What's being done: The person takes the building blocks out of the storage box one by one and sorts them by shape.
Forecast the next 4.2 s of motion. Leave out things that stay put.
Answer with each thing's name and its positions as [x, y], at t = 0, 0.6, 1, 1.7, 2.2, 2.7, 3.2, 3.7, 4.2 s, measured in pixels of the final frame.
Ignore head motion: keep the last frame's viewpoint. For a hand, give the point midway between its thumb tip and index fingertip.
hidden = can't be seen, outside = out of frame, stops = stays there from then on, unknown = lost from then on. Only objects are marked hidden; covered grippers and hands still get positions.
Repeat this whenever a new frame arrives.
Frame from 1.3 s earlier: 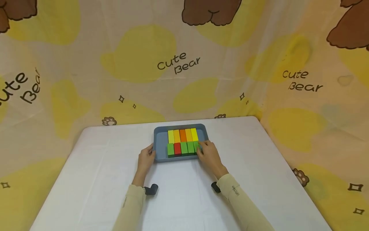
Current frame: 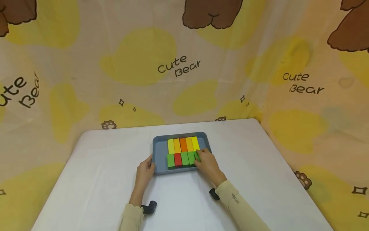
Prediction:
green block: [197, 157] [198, 155] [203, 148] [213, 134] [213, 140] stops
right hand: [195, 156] [195, 156] [201, 148] [211, 134] [211, 139] [212, 139] [211, 138] [195, 149] [188, 156]

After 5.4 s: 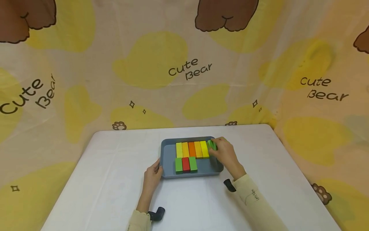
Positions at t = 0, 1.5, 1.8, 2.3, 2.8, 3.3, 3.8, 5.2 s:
green block: [212, 145] [230, 143] stops
green block: [193, 164] [193, 164] [193, 164] [193, 164] [193, 164] [193, 164] [193, 163] [199, 159]
right hand: [209, 145] [227, 142] [228, 142] [221, 142] [197, 157] [189, 163] [189, 164] [196, 158]

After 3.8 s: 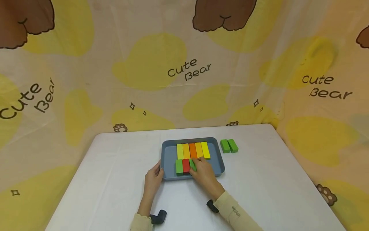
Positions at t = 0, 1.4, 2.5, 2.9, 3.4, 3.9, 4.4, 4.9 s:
green block: [193, 165] [200, 160] [238, 139] [239, 144] stops
right hand: [189, 165] [197, 160] [236, 139] [237, 142] [237, 142] [233, 139] [200, 154] [183, 164]

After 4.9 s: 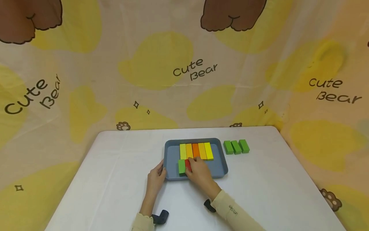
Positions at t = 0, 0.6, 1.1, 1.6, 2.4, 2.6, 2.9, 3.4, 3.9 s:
red block: [188, 165] [188, 165] [193, 163] [217, 147] [251, 140] [252, 141] [251, 144] stops
right hand: [186, 164] [186, 168] [190, 164] [216, 146] [250, 139] stops

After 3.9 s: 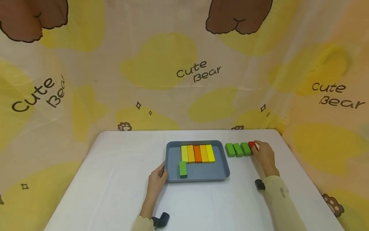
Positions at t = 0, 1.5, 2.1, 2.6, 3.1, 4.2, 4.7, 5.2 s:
green block: [183, 169] [182, 168] [182, 168] [197, 155] [247, 145] [260, 144] stops
right hand: [252, 144] [179, 168] [179, 169] [195, 155] [245, 143] [258, 145] stops

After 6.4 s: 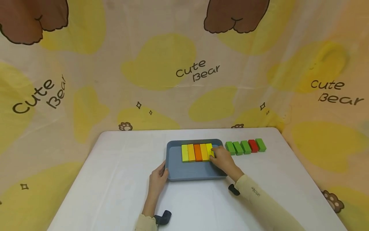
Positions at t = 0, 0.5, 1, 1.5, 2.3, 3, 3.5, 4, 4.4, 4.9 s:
long bright yellow block: [210, 150] [210, 150] [209, 150] [217, 150] [234, 160] [233, 160] [234, 161] [235, 162] stops
right hand: [210, 154] [207, 154] [207, 154] [216, 155] [233, 166] [234, 166] [234, 165] [222, 155] [206, 154] [201, 156]

